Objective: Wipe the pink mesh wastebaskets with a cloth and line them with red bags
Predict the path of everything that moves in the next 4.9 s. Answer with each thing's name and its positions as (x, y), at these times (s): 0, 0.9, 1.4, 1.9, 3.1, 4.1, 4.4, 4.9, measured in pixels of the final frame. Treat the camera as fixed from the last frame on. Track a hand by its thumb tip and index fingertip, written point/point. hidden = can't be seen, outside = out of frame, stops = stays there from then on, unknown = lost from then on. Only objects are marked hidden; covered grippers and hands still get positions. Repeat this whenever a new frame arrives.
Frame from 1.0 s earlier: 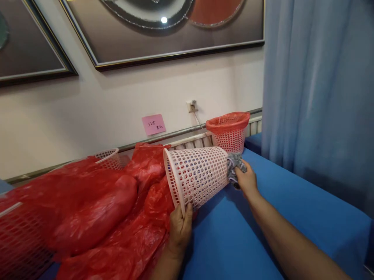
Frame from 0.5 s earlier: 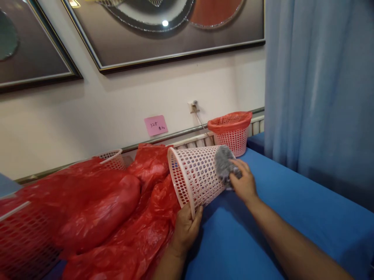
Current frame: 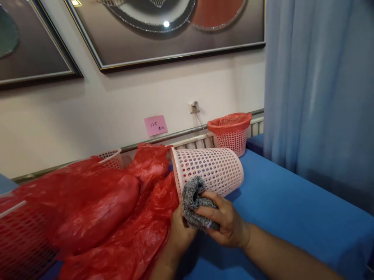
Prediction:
pink mesh wastebasket: (207, 173) (197, 179) (202, 172) (197, 180) (202, 176) (187, 181) (189, 181) (197, 179)
gray speckled cloth: (197, 204) (232, 165) (209, 194) (238, 168) (215, 179) (204, 193) (205, 193) (237, 169)
left hand: (204, 215)/(201, 207) (204, 221)/(213, 199) (210, 220)/(212, 199) (204, 213)/(201, 194) (202, 221)/(214, 202) (212, 216)/(204, 194) (210, 217)/(212, 203) (206, 215)/(205, 193)
right hand: (206, 228)/(192, 214) (237, 171)/(236, 161) (217, 216)/(207, 199) (239, 169)/(239, 162) (226, 190)/(219, 175) (219, 214)/(207, 198) (205, 221)/(202, 189) (235, 171)/(235, 161)

